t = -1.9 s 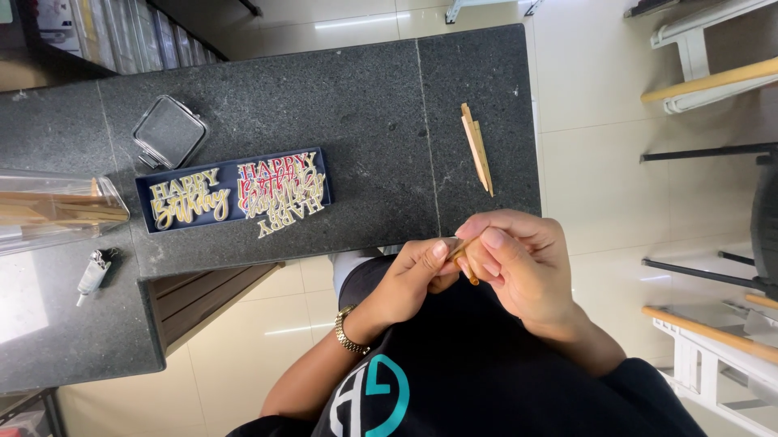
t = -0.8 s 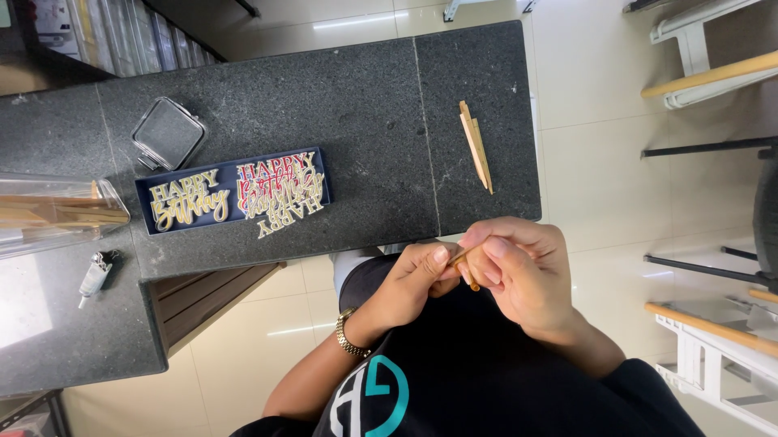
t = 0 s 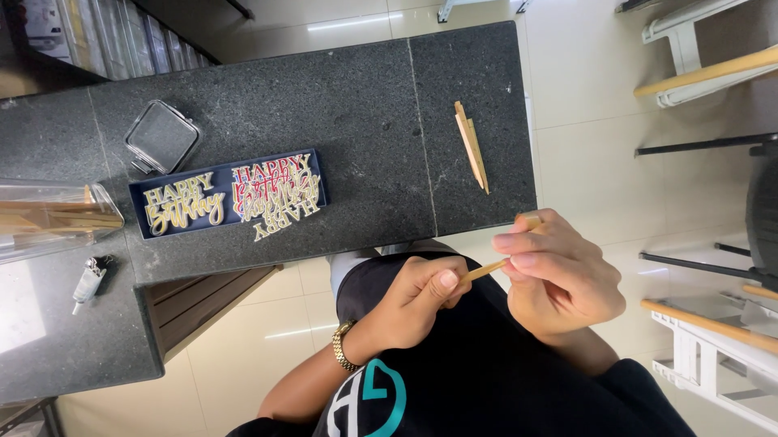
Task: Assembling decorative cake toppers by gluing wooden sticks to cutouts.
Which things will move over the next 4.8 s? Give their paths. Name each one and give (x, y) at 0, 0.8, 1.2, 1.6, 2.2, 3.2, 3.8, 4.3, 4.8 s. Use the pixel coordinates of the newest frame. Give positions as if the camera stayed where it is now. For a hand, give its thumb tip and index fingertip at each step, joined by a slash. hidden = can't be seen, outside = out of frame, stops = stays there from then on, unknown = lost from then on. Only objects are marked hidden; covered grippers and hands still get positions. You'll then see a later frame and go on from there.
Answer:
clear acrylic stick: (483, 271) (484, 275) (486, 276) (482, 269) (474, 263) (465, 262) hidden hidden hidden
brown backing paper strip: (531, 223) (542, 228) (543, 226) (529, 221) (463, 240) (464, 231) (459, 232) (461, 229) (458, 239)
left hand: (455, 264)/(445, 306) (457, 264)/(446, 303) (458, 263)/(451, 299) (452, 259)/(442, 300) (452, 253)/(442, 299) (453, 251)/(443, 293) (450, 248)/(442, 292) (453, 249)/(443, 292) (451, 256)/(441, 299)
right hand: (509, 261)/(513, 261) (518, 265)/(515, 268) (530, 262)/(521, 269) (523, 257)/(514, 266) (510, 255)/(473, 251) (512, 257)/(479, 254) (510, 259)/(475, 250) (510, 258)/(475, 256) (500, 265)/(473, 267)

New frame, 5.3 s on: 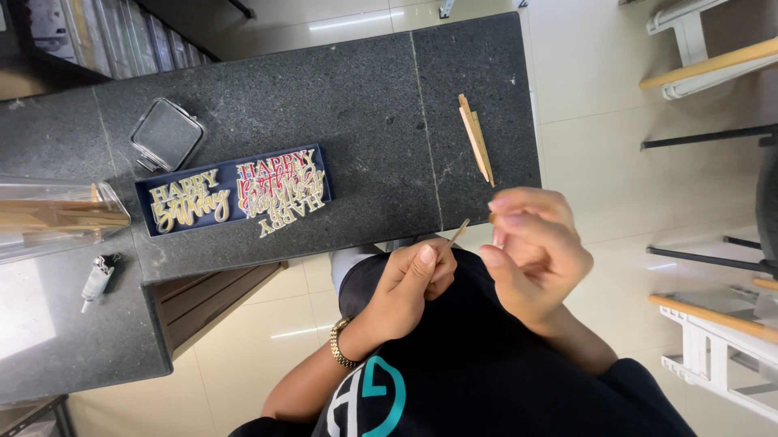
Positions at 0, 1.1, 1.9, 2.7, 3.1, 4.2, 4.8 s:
clear acrylic stick: (458, 233) (274, 198) (148, 169) (439, 187) (443, 171) (401, 202) (396, 177)
brown backing paper strip: (494, 218) hidden (288, 326) (471, 224) (509, 193) hidden hidden
left hand: (432, 242)/(433, 287) (235, 220)/(260, 240) (125, 185)/(160, 202) (468, 232)/(435, 224) (502, 197)/(469, 202) (417, 215)/(417, 204) (378, 233)/(375, 240)
right hand: (484, 242)/(494, 214) (242, 293)/(242, 288) (284, 342)/(290, 344) (463, 225)/(459, 221) (497, 196)/(491, 184) (557, 117)/(555, 115) (384, 229)/(379, 224)

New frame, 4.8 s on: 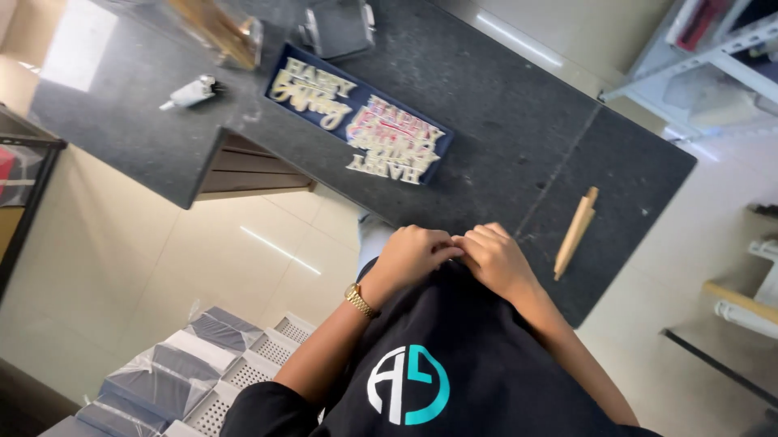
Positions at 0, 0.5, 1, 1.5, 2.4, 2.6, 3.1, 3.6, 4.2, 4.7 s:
clear acrylic stick: (491, 210) (497, 191) (495, 197) (495, 197) (495, 197) (495, 197) (495, 197) hidden hidden hidden
glue tube with binder clip: (191, 93) (191, 93) (243, 130) (500, 231) (606, 277) (586, 260) (585, 234) (500, 230) (633, 265) (576, 324)
white-backed Happy Birthday cutout: (391, 155) (391, 155) (391, 155) (391, 155) (391, 155) (395, 152) (397, 121) (443, 168) (475, 182) (487, 206)
left hand: (457, 249)/(448, 251) (172, 118)/(146, 87) (218, 144)/(222, 141) (395, 204)/(394, 209) (464, 160)/(476, 122) (362, 198)/(398, 147) (362, 123)/(369, 115) (412, 140)/(433, 121) (431, 165)/(457, 174) (423, 207)/(453, 223)
right hand: (458, 246)/(456, 239) (495, 205)/(501, 192) (358, 181)/(372, 163) (518, 209)/(504, 218) (631, 266)/(612, 264) (608, 251)/(595, 249) (603, 234)/(594, 215) (538, 212)/(502, 204) (681, 274)/(641, 241) (573, 340)/(596, 286)

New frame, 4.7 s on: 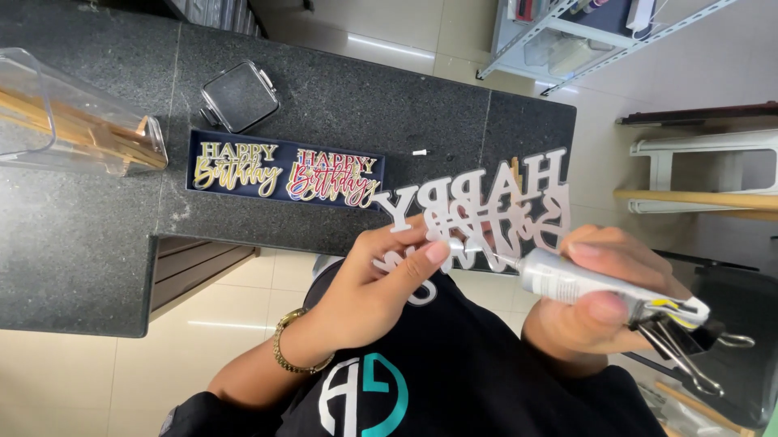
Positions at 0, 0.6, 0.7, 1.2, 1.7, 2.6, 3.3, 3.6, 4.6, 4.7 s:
glue tube with binder clip: (596, 288) (582, 269) (581, 268) (578, 270) (577, 273) (577, 289) (569, 291) (589, 291) (622, 291) (672, 235)
white-backed Happy Birthday cutout: (474, 218) (473, 215) (473, 215) (474, 216) (472, 219) (468, 218) (464, 219) (466, 223) (451, 221) (434, 218)
left hand: (443, 248)/(467, 249) (445, 249)/(448, 273) (445, 249)/(462, 262) (444, 247)/(473, 245) (445, 250)/(472, 247) (441, 247)/(433, 280) (436, 250)/(443, 271) (438, 254)/(450, 273) (421, 252)/(427, 267) (389, 243)/(410, 241)
right hand: (614, 306)/(598, 253) (600, 275)/(598, 243) (601, 273)/(599, 242) (597, 276)/(604, 245) (597, 275)/(600, 245) (593, 299)/(578, 256) (584, 305)/(565, 261) (606, 305)/(598, 257) (681, 333)/(641, 253) (735, 255)/(672, 199)

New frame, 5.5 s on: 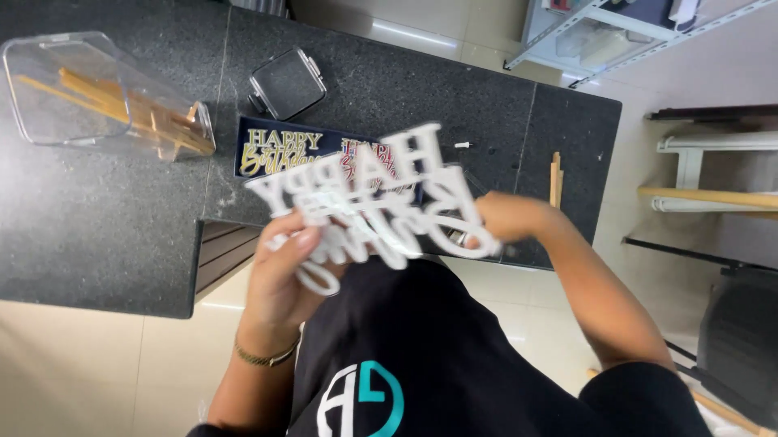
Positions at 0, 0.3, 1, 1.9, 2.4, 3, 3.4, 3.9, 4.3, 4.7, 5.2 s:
glue tube with binder clip: (539, 148) (511, 137) (492, 142) stops
white-backed Happy Birthday cutout: (368, 206) (259, 201) (305, 150) (319, 152) (329, 151) (341, 158) stops
left hand: (314, 240)/(323, 224) (218, 242)/(239, 229) (282, 185)/(292, 161) (300, 182)/(307, 157) (316, 180)/(327, 162) (325, 193)/(337, 183) stops
right hand: (467, 241)/(471, 239) (507, 145)/(521, 150) (490, 200)/(492, 201) (496, 208)/(500, 207) (495, 206)/(492, 204) (385, 234)/(366, 236) (378, 235)/(360, 238) stops

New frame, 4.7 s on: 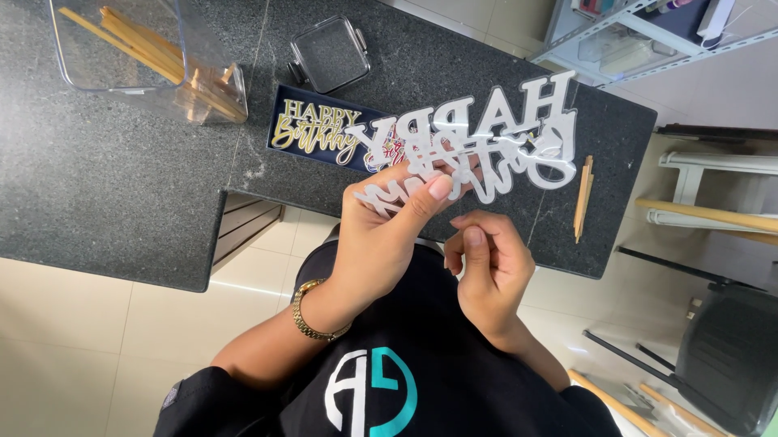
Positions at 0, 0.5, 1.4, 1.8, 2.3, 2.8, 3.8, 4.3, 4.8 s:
clear acrylic stick: hidden hidden (444, 243) (441, 250) (441, 252) (440, 250) (388, 258) (380, 266) (388, 272)
white-backed Happy Birthday cutout: (464, 146) (463, 146) (462, 157) (462, 164) (462, 166) (462, 168) (462, 206) (467, 209) (470, 215)
left hand: (450, 177)/(457, 165) (449, 178)/(456, 167) (464, 196)/(458, 185) (465, 204)/(457, 194) (465, 210)/(454, 200) (465, 206)/(457, 200) (445, 234)/(454, 146) (444, 240)/(433, 120) (455, 241)/(447, 131)
right hand: (477, 226)/(453, 226) (475, 225)/(450, 227) (471, 232)/(446, 237) (470, 240)/(444, 244) (469, 244)/(443, 247) (466, 244)/(442, 247) (493, 228)/(480, 183) (468, 224)/(468, 225) (471, 228)/(501, 236)

